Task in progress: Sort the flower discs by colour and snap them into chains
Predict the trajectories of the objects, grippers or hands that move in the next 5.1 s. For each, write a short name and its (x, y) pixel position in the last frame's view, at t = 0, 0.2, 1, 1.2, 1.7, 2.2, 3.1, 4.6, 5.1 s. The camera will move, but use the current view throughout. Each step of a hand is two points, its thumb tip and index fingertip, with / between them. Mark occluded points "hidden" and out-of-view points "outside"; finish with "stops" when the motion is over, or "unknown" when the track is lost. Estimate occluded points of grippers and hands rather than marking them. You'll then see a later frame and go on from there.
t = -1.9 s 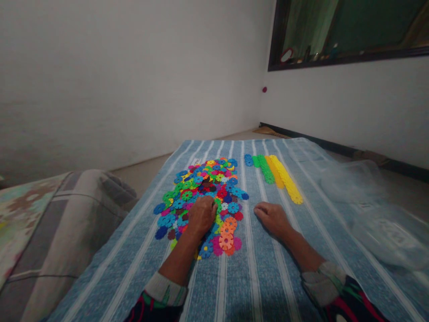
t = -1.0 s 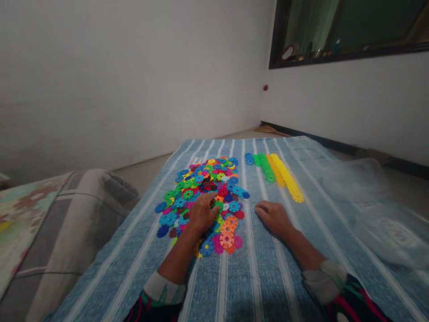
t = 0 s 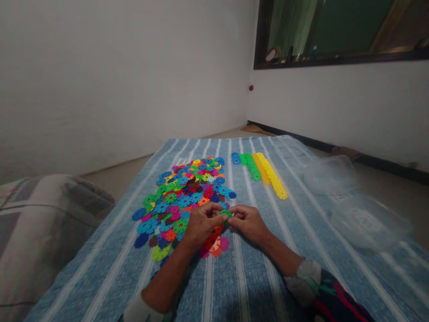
green flower disc: (226, 214) (227, 214) (258, 177) (257, 178) (257, 178) (257, 179) stops
left hand: (226, 217)/(223, 212) (228, 219)/(224, 212) (220, 213)/(221, 214) (217, 210)/(217, 210) (215, 211)/(216, 211) (215, 212)/(216, 214) (213, 217)/(215, 218) (199, 206)/(199, 208) (198, 193)/(199, 189)
right hand: (227, 221)/(226, 219) (228, 219)/(226, 218) (261, 179)/(258, 177) (261, 179)/(257, 178) (260, 177)/(256, 175) (260, 178)/(255, 175) (234, 196)/(231, 194) (225, 201)/(222, 207) (225, 201)/(222, 207)

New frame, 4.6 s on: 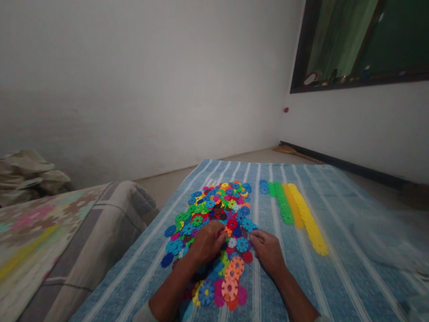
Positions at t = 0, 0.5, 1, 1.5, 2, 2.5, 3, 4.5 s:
left hand: (224, 234)/(225, 236) (226, 218)/(227, 214) (232, 218)/(230, 210) (226, 232)/(229, 236) (224, 212)/(222, 212) (226, 209)/(224, 211) (226, 206)/(223, 208) (262, 239)/(262, 247)
right hand: (251, 236)/(248, 241) (251, 236)/(247, 241) (251, 237)/(247, 241) (251, 237)/(248, 242) (251, 236)/(248, 241) (251, 236)/(247, 240) (251, 233)/(246, 236) (328, 241)/(327, 249)

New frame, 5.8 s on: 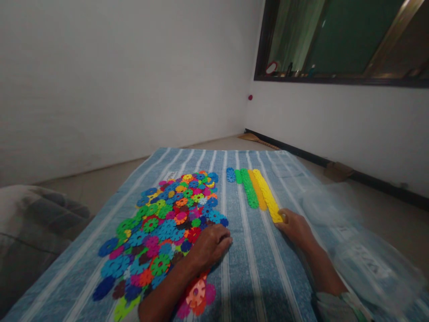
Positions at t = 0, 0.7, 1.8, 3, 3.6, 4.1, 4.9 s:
yellow flower disc: hidden hidden hidden hidden (226, 211) (237, 224) (234, 224)
left hand: (229, 239)/(229, 247) (229, 241)/(229, 248) (217, 194)/(217, 189) (211, 194)/(212, 194) (224, 203)/(225, 211) (233, 218)/(234, 225) unknown
right hand: (278, 223)/(277, 213) (281, 223)/(280, 211) (238, 229)/(235, 231) (238, 228)/(235, 231) (237, 226)/(236, 224) (238, 225)/(237, 229) (238, 226)/(236, 231)

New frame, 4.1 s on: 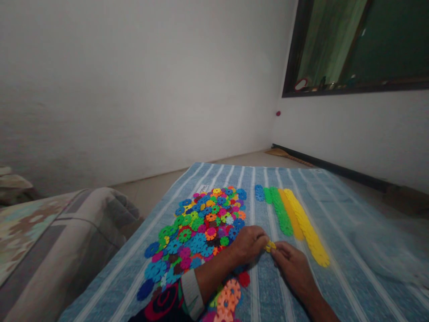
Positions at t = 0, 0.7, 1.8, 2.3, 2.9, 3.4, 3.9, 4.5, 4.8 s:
yellow flower disc: (270, 247) (267, 246) (331, 244) (327, 256) (326, 259) (326, 269) (326, 269) hidden hidden
yellow flower disc: hidden hidden hidden hidden hidden (237, 245) (259, 268) (328, 257) (329, 258)
right hand: (271, 249)/(269, 253) (271, 250)/(268, 255) (339, 247)/(340, 257) (334, 257)/(339, 267) (334, 257)/(332, 261) (273, 258)/(272, 258) (261, 266)/(262, 273) (337, 257)/(339, 268) (338, 260)/(345, 270)

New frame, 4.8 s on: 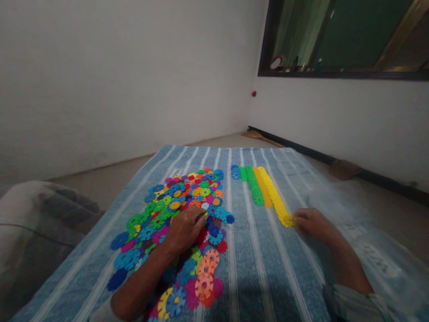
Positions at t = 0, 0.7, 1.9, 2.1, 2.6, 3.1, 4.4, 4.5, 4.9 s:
small golden yellow flower disc: (175, 206) hidden hidden hidden (256, 200) (272, 201) (271, 210) stops
yellow flower disc: hidden hidden hidden hidden (134, 233) (134, 233) (134, 233) (134, 233) (144, 231)
left hand: (204, 216)/(206, 219) (168, 208)/(172, 207) (171, 203)/(170, 212) (171, 199)/(172, 204) (253, 199)/(254, 200) (269, 201)/(267, 206) (120, 237)/(124, 239) (123, 239)/(125, 239) (136, 242)/(136, 239)
right hand: (295, 220)/(299, 227) (289, 220)/(288, 224) (250, 224)/(247, 227) (249, 222)/(246, 225) (237, 232)/(238, 235) (241, 231)/(239, 234) (241, 237)/(242, 244) stops

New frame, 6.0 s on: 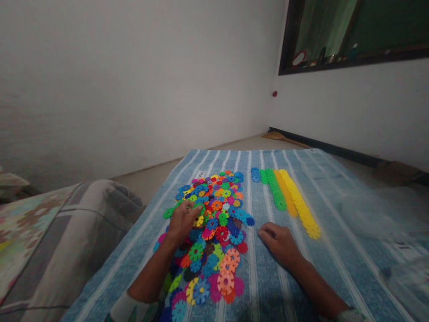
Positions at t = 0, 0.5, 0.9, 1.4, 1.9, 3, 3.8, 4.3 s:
yellow flower disc: (198, 221) (246, 231) (259, 225) (314, 228) (307, 227) (315, 239) stops
green flower disc: (199, 208) (246, 218) (246, 215) (229, 210) hidden hidden hidden hidden
yellow flower disc: hidden hidden hidden hidden hidden (188, 206) (190, 205) (216, 206)
left hand: (201, 206)/(195, 209) (250, 216)/(242, 219) (252, 214)/(245, 216) (230, 212)/(232, 214) (211, 213)/(212, 215) (181, 212)/(182, 213) (185, 215)/(180, 212) (216, 205)/(211, 207)
right hand: (259, 231)/(259, 239) (249, 228)/(251, 228) (264, 224)/(268, 226) (319, 228)/(322, 229) (304, 222)/(306, 229) (248, 225)/(247, 228) (248, 224)/(246, 228) (245, 221)/(242, 223)

